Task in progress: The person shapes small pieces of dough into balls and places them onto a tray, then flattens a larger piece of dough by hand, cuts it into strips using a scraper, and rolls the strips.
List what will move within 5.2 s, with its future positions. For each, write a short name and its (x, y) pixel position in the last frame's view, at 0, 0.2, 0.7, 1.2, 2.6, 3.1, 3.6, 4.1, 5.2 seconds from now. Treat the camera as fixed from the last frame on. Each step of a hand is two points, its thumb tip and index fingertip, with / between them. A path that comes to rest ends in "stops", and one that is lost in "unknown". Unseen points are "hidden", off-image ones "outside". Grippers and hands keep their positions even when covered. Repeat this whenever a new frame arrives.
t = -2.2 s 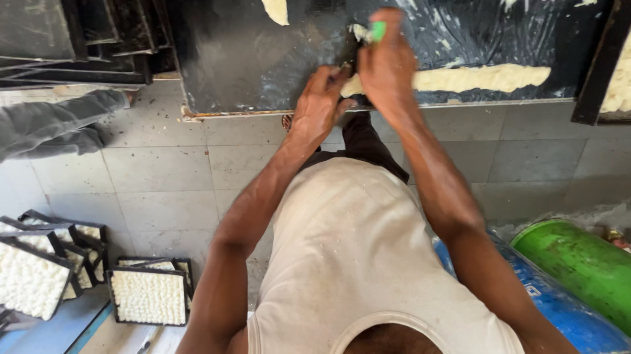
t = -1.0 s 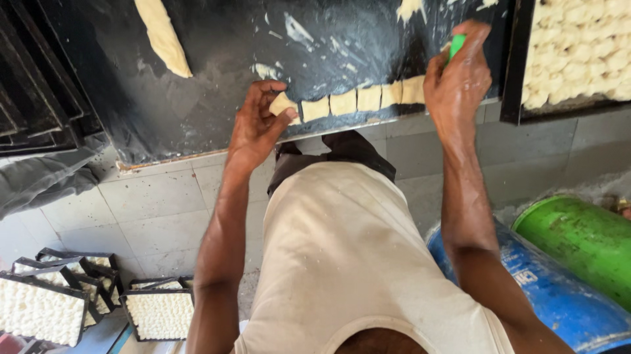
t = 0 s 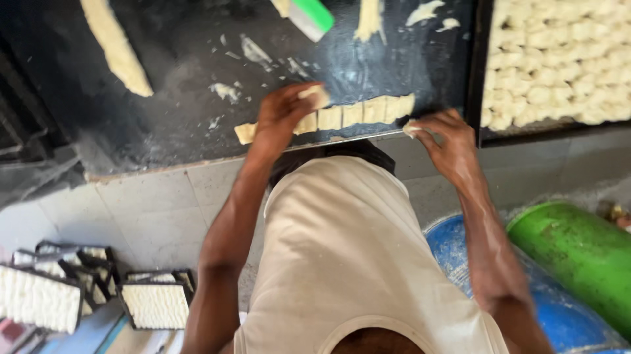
small dough piece: (315, 96) (355, 106) (325, 121) (349, 97) hidden hidden hidden hidden hidden
small dough piece: hidden hidden hidden hidden (339, 122) (286, 32) (351, 71) (316, 96) (410, 77)
left hand: (317, 97)/(322, 81) (354, 112)/(362, 94) (326, 119)/(342, 98) (345, 103)/(351, 87) (342, 134)/(349, 113) (291, 56)/(295, 36) (348, 74)/(349, 62) (315, 108)/(326, 92) (401, 74)/(418, 65)
right hand: (416, 130)/(413, 118) (377, 127)/(378, 114) (334, 126)/(332, 113) (363, 142)/(357, 138) (498, 80)/(497, 74) (379, 65)/(375, 69) (364, 125)/(348, 109) (318, 129)/(313, 114) (414, 99)/(416, 81)

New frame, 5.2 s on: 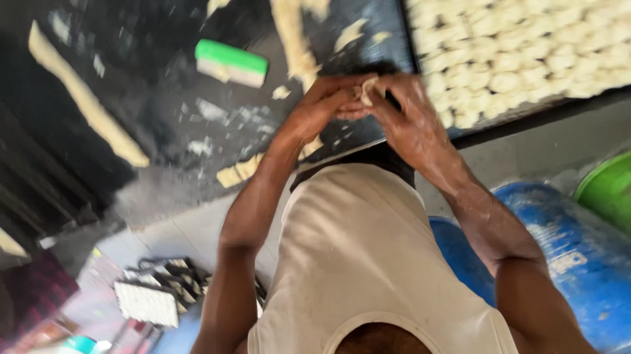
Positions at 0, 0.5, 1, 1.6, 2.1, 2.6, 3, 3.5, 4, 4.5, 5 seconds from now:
small dough piece: (329, 138) (329, 138) (306, 135) (278, 131) (306, 142) (325, 133) (369, 113) hidden hidden hidden hidden
small dough piece: hidden hidden hidden hidden hidden hidden hidden (296, 168) (279, 141) (234, 167) (248, 195)
left hand: (357, 91)/(375, 75) (350, 47)/(359, 30) (304, 146)/(309, 130) (250, 155)/(254, 136) (278, 173)/(276, 143) (297, 169)/(299, 151) (364, 114)/(381, 102) (291, 86)/(295, 69) (282, 160)/(289, 145) (249, 166)/(251, 149) (270, 196)/(263, 162)

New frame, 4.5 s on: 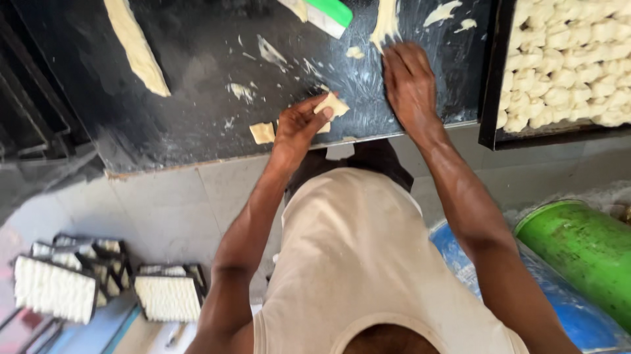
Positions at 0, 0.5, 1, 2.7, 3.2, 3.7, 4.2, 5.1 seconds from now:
small dough piece: (331, 105) (338, 140) (331, 143) hidden hidden hidden hidden hidden
small dough piece: hidden hidden hidden (327, 126) (318, 125) (335, 146) (333, 144) (415, 117)
left hand: (328, 116)/(329, 100) (341, 153)/(347, 114) (335, 153)/(343, 136) (323, 139)/(338, 128) (318, 134)/(318, 114) (330, 156)/(337, 123) (324, 160)/(333, 146) (403, 115)/(410, 111)
right hand: (390, 66)/(390, 56) (347, 138)/(353, 121) (346, 153)/(350, 124) outside (374, 72)/(372, 64) (335, 150)/(340, 131) (339, 154)/(348, 132) (423, 133)/(426, 119)

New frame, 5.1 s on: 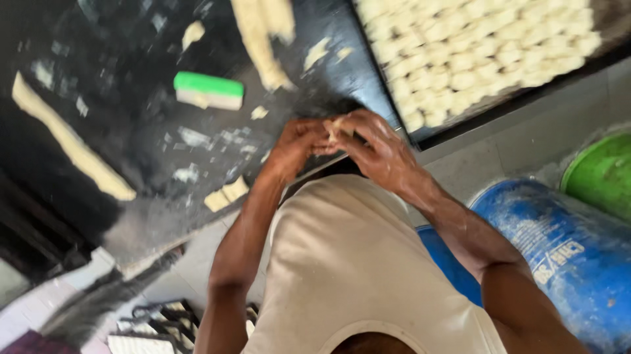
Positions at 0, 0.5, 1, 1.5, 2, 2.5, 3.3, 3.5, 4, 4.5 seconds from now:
small dough piece: (236, 190) (238, 178) (240, 166) (205, 177) (228, 174) (280, 167) hidden hidden hidden hidden
small dough piece: (216, 201) (216, 201) (216, 201) (216, 201) (216, 201) (216, 201) (216, 201) (216, 201) (197, 183) (212, 185)
left hand: (332, 125)/(342, 117) (308, 80)/(313, 69) (234, 178)/(231, 163) (205, 181)/(200, 165) (244, 169)/(251, 153) (286, 174)/(284, 152) (295, 110)/(303, 95) (224, 149)/(226, 138) (194, 188)/(191, 178) (211, 192)/(209, 173)

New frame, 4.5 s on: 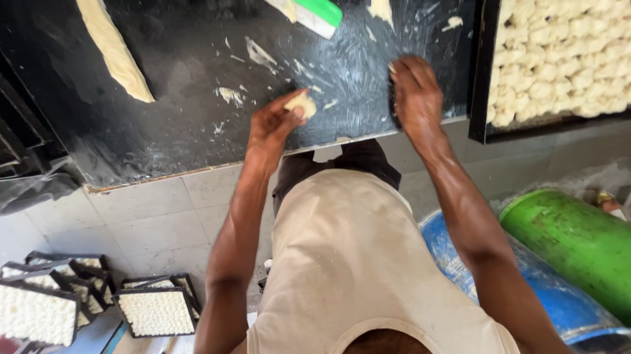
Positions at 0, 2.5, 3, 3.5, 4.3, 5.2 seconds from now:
green-handled dough scraper: (311, 13) (311, 13) (311, 13) (311, 13) (296, 57) (338, 75)
long thick dough strip: outside outside outside (414, 7) (328, 110) (344, 109)
left hand: (303, 112)/(303, 91) (289, 114)/(292, 101) (234, 100)/(240, 85) (364, 57)/outside (270, 133)/(260, 121) (304, 138)/(302, 116)

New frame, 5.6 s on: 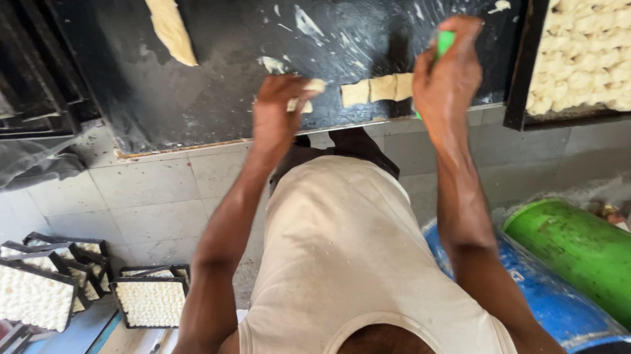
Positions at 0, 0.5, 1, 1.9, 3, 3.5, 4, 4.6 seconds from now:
green-handled dough scraper: (442, 47) (449, 21) outside stops
small dough piece: (313, 88) (288, 109) (342, 73) (387, 82) (517, 72) hidden hidden hidden
small dough piece: (383, 88) (383, 88) (383, 88) (383, 88) (383, 88) (383, 88) (375, 78) (390, 16)
left hand: (308, 94)/(309, 80) (294, 116)/(287, 92) (345, 75)/(342, 63) (378, 94)/(399, 71) (494, 84)/(525, 74) (431, 21)/(439, 13) (377, 107)/(387, 84) (395, 13)/outside
right hand: (428, 48)/(440, 29) (452, 30)/(464, 9) (440, 75)/(432, 64) (398, 92)/(413, 71) (514, 83)/(523, 68) unknown

